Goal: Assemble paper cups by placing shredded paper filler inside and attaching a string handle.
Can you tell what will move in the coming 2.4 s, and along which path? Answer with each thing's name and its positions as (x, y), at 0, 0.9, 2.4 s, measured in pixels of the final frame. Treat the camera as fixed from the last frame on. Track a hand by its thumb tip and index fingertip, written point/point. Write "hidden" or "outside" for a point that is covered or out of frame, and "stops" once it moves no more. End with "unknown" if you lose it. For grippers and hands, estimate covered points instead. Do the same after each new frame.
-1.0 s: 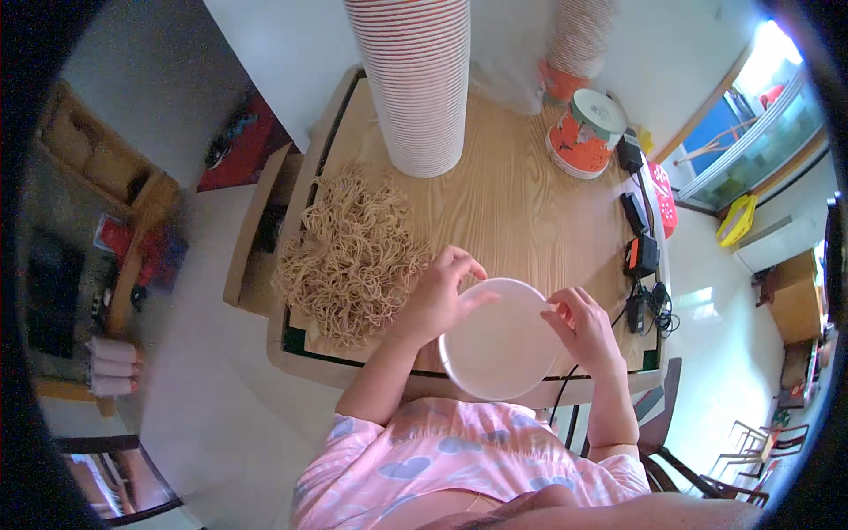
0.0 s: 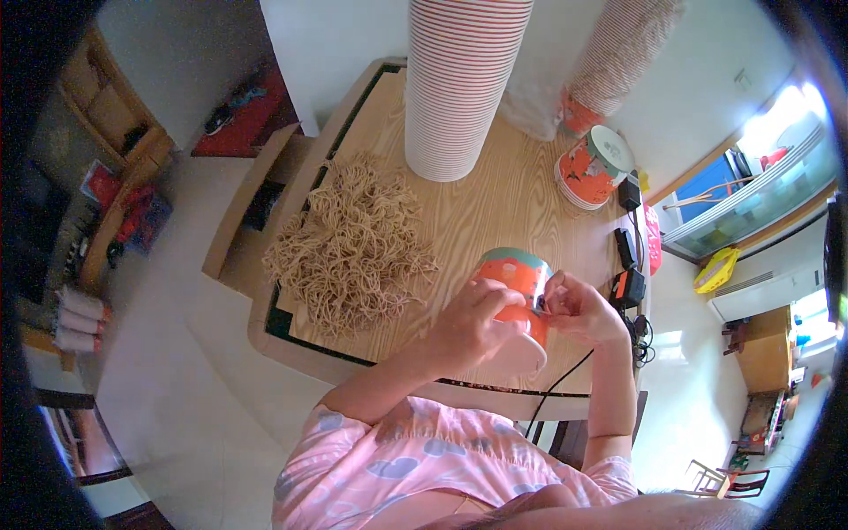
orange patterned paper cup with green band: (511, 305) (535, 260) (609, 159)
left hand: (508, 336)/(519, 326) (527, 348)/(530, 339) (573, 213)/(569, 188)
right hand: (546, 324)/(548, 299) (607, 277)/(605, 261) (651, 175)/(647, 166)

